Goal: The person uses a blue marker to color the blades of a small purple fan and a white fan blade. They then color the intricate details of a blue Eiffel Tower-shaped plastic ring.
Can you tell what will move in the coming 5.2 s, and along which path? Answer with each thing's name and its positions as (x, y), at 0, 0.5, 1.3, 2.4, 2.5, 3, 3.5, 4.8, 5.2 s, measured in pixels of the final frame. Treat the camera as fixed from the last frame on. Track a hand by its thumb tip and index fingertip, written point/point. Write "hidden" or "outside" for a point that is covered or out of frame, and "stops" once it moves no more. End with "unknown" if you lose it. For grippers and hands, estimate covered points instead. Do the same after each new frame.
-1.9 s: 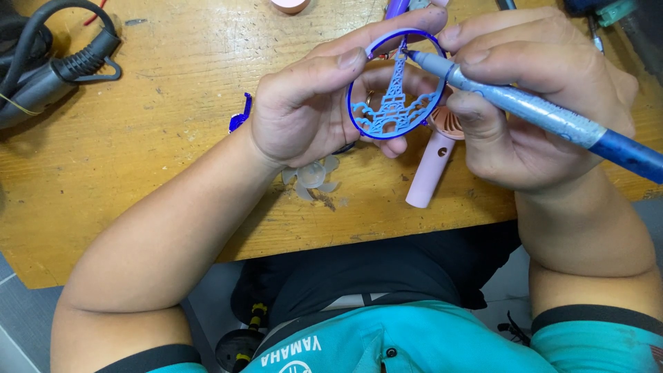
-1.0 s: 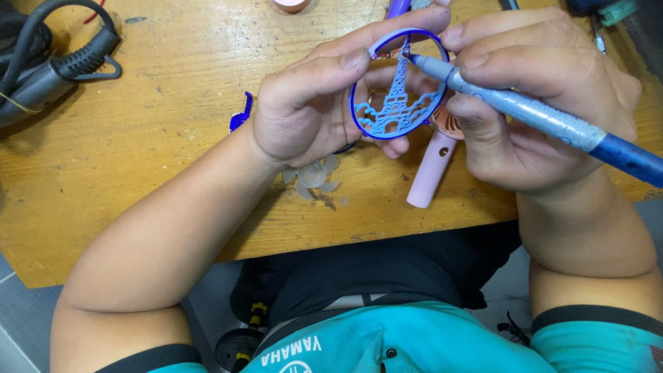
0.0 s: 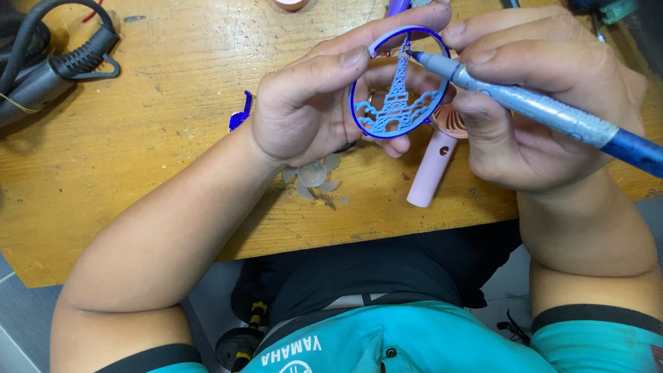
right hand: (471, 97)/(474, 67) (461, 100)/(474, 63) (465, 92)/(477, 65) (465, 98)/(470, 66) (464, 100)/(467, 64) (463, 100)/(472, 66) (457, 102)/(474, 66) (463, 103)/(472, 69) (459, 108)/(469, 71)

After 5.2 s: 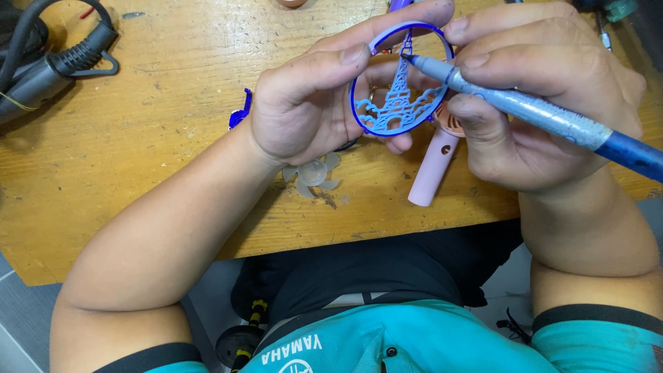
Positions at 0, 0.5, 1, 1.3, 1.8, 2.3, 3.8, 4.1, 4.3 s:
blue and silver marker: (541, 114) (542, 115) (542, 114) (541, 114) (543, 111) (546, 110) (534, 117) (525, 113) (522, 116)
left hand: (364, 62)/(440, 14) (364, 62)/(440, 14) (364, 64)/(439, 16) (364, 62)/(441, 16) (362, 64)/(440, 14) (363, 65)/(441, 15) (352, 58)/(429, 17) stops
right hand: (462, 106)/(473, 68) (463, 101)/(471, 65) (463, 102)/(473, 65) (464, 103)/(477, 65) (466, 100)/(475, 66) (470, 90)/(480, 70) (452, 105)/(465, 72) (447, 104)/(459, 71) (445, 109)/(460, 72)

